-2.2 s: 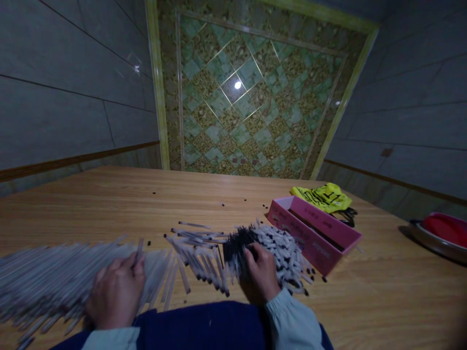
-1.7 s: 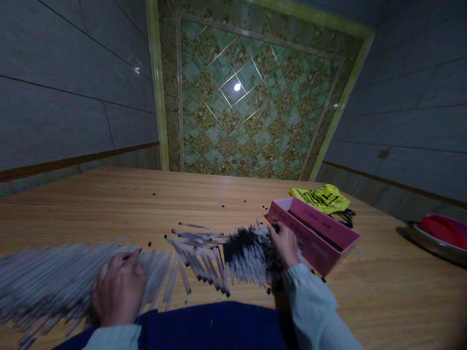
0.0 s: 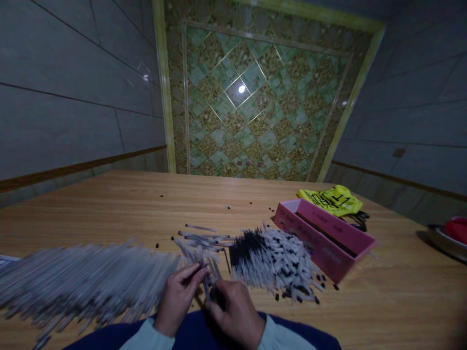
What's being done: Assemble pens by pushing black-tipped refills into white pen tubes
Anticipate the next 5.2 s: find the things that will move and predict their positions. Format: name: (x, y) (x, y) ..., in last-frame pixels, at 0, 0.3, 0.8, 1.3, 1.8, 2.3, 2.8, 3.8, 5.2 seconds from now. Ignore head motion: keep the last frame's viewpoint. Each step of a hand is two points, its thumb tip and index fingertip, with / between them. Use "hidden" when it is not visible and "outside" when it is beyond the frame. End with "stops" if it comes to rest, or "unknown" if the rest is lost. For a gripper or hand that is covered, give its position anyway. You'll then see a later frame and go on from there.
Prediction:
bunch of white pen tubes: (205, 278) (207, 277) (207, 284) (208, 284) (207, 285) (181, 269) (196, 275) stops
left hand: (204, 270)/(208, 266) (195, 282)/(213, 270) (207, 286)/(214, 284) (206, 286)/(208, 293) (204, 287)/(212, 287) (191, 268)/(195, 277) (194, 264)/(196, 258) (197, 265)/(193, 262) (196, 265)/(191, 263)
right hand: (212, 304)/(212, 302) (227, 268)/(221, 276) (221, 280)/(226, 299) (225, 289)/(222, 294) (222, 275)/(221, 300) (242, 260)/(238, 264) (219, 288)/(229, 287) (212, 289)/(219, 292) (220, 275)/(215, 302)

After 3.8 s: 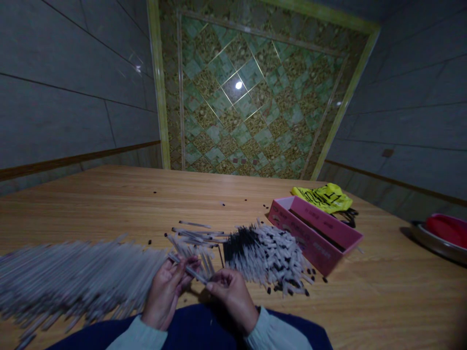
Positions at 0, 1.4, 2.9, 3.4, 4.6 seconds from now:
bunch of white pen tubes: (191, 271) (190, 270) (189, 269) (185, 266) (182, 264)
black-tipped refills: hidden hidden hidden (208, 278) (242, 254)
left hand: (190, 260)/(186, 258) (190, 260)/(184, 259) (190, 259)/(185, 258) (180, 257)/(179, 257) (197, 266)/(195, 258)
right hand: (205, 284)/(212, 287) (214, 270)/(208, 297) (206, 282)/(210, 285) (220, 277)/(219, 282) (241, 250)/(241, 254)

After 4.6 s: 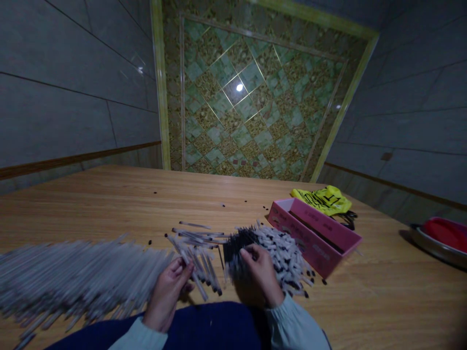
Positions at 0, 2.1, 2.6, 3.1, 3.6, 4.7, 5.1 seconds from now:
bunch of white pen tubes: hidden hidden (208, 269) (208, 269) (212, 271) (200, 255) (192, 268)
left hand: (198, 266)/(195, 259) (183, 271)/(185, 270) (169, 278)/(179, 272) (185, 273)/(176, 282) (188, 264)/(182, 271) (197, 265)/(207, 256) (189, 277)/(208, 265)
right hand: (241, 251)/(241, 255) (288, 217)/(283, 217) (229, 258)/(227, 252) (224, 283)/(223, 276) (223, 284)/(225, 278) (220, 268)/(216, 269) (218, 267)/(216, 272)

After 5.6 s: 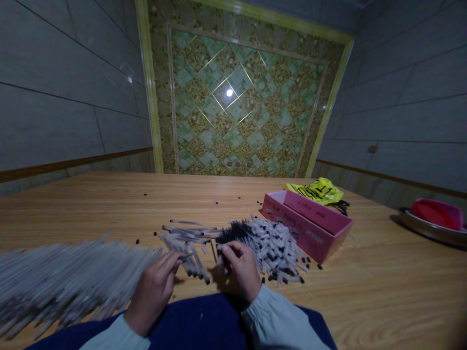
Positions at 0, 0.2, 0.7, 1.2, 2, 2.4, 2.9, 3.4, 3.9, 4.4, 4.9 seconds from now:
black-tipped refills: hidden hidden hidden hidden hidden hidden hidden (195, 268) (194, 273) (241, 238) (244, 243)
left hand: (174, 266)/(185, 257) (172, 261)/(180, 252) (177, 252)/(178, 251) (179, 254)/(181, 255) (179, 255)/(179, 255) (178, 255)/(178, 256) (178, 255)/(178, 256) (170, 252)/(171, 255) (177, 254)/(177, 254) (166, 252)/(167, 254) (175, 253)/(177, 256)
right hand: (223, 246)/(220, 253) (249, 229)/(247, 228) (242, 233)/(242, 234) (198, 273)/(204, 283) (198, 276)/(203, 279) (201, 275)/(203, 276) (202, 273)/(203, 279) (205, 271)/(209, 274) (198, 278)/(203, 286) (247, 235)/(246, 244) (248, 238)/(256, 247)

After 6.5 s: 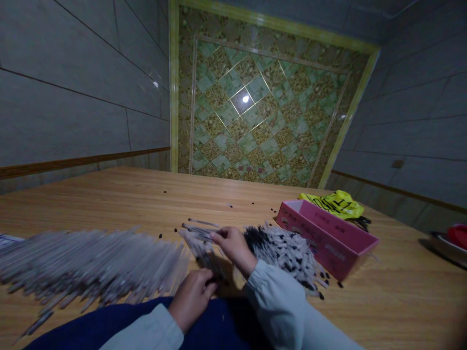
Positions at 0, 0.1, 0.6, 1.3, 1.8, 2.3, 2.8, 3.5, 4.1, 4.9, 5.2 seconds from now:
bunch of white pen tubes: hidden hidden hidden (203, 258) (206, 263) (206, 270) (208, 270) (202, 271) (210, 272) (209, 276) (203, 271)
left hand: (220, 280)/(221, 282) (219, 280)/(222, 285) (209, 272)/(213, 274) (209, 258)/(210, 252) (195, 271)/(214, 258) (203, 275)/(219, 268) (208, 271)/(216, 273) (207, 273)/(214, 275) (214, 276)/(218, 274) (212, 274)/(216, 283) (208, 276)/(215, 274)
right hand: (212, 235)/(213, 240) (239, 229)/(240, 234) (236, 262)/(236, 258) (210, 288)/(211, 287) (225, 261)/(225, 266) (223, 267)/(223, 279) (230, 272)/(221, 270) (221, 268)/(223, 280) (227, 273)/(219, 274) (226, 276)/(220, 273) (223, 262)/(221, 286)

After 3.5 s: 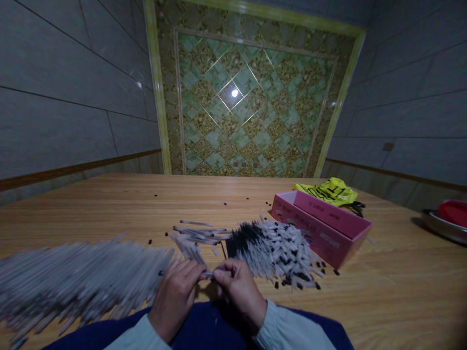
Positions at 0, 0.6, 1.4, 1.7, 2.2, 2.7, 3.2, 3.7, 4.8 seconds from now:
bunch of white pen tubes: (193, 274) (201, 275) (200, 279) (194, 274) (176, 254) (186, 263) (192, 264) stops
left hand: (198, 276)/(207, 277) (205, 278)/(210, 276) (204, 277)/(209, 284) (200, 279)/(208, 276) (181, 255)/(185, 257) (186, 254)/(185, 249) (194, 259)/(194, 256) stops
right hand: (212, 270)/(215, 281) (218, 274)/(211, 275) (217, 277)/(211, 275) (215, 263)/(215, 287) (234, 245)/(231, 257) (214, 267)/(216, 279) (214, 266)/(215, 287) (212, 268)/(213, 283) (209, 271)/(213, 286)

